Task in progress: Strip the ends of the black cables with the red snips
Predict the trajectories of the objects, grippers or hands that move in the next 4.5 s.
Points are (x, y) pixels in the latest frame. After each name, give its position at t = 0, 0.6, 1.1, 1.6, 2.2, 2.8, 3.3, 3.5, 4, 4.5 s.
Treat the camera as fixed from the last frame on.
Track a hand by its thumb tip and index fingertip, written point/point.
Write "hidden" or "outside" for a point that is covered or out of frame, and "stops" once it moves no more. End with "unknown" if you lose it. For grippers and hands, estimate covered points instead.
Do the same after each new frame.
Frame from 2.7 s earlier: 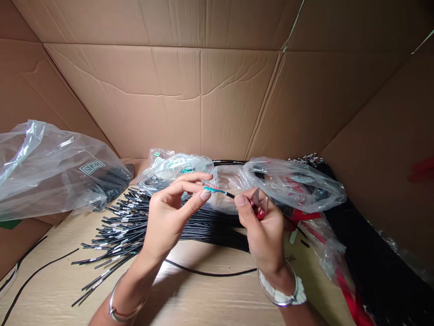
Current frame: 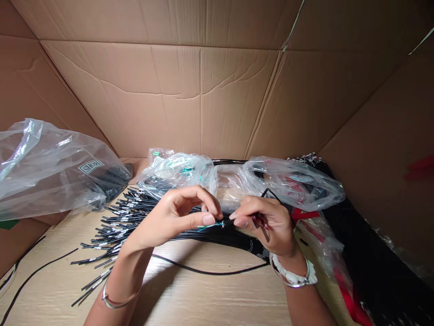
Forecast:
red snips: (260, 223) (261, 228) (260, 230) (257, 235) (254, 227) (252, 217) (238, 230) (240, 210) (226, 184) (224, 179)
black cable with colored wire ends: (228, 222) (228, 222) (228, 223) (224, 235) (225, 222) (224, 205) (220, 205) (218, 192) (206, 188) (206, 188)
left hand: (219, 219)/(213, 219) (224, 219)/(212, 221) (219, 222)/(212, 225) (221, 233)/(211, 232) (219, 222)/(209, 224) (202, 202)/(205, 198) (204, 204)/(207, 204) (198, 191)/(203, 192) (197, 196)/(208, 197) (196, 197)/(206, 199)
right hand: (234, 217)/(235, 226) (236, 217)/(232, 227) (236, 219)/(231, 228) (233, 227)/(229, 238) (230, 223)/(227, 224) (230, 205)/(229, 208) (226, 207)/(219, 203) (224, 202)/(215, 192) (207, 190)/(209, 200) (206, 179)/(214, 189)

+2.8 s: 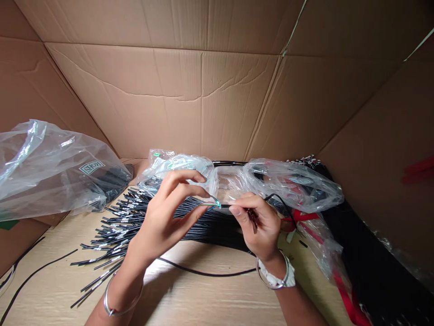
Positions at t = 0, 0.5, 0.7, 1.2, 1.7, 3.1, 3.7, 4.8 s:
red snips: (253, 218) (239, 231) (241, 211) (228, 186) (226, 180) (228, 225) (237, 209) (248, 217)
black cable with colored wire ends: (226, 206) (222, 207) (219, 193) (208, 189) (209, 190) (206, 212) (209, 211) (216, 216)
left hand: (204, 204)/(208, 199) (206, 205)/(209, 205) (200, 193)/(205, 193) (199, 197)/(210, 199) (198, 198)/(208, 200) (203, 210)/(201, 213) (203, 204)/(201, 210) (215, 209)/(213, 214)
right hand: (232, 206)/(230, 210) (227, 209)/(221, 204) (226, 203)/(217, 194) (209, 191)/(212, 201) (208, 180)/(215, 190) (219, 212)/(206, 215) (220, 215)/(223, 214) (225, 213)/(231, 223)

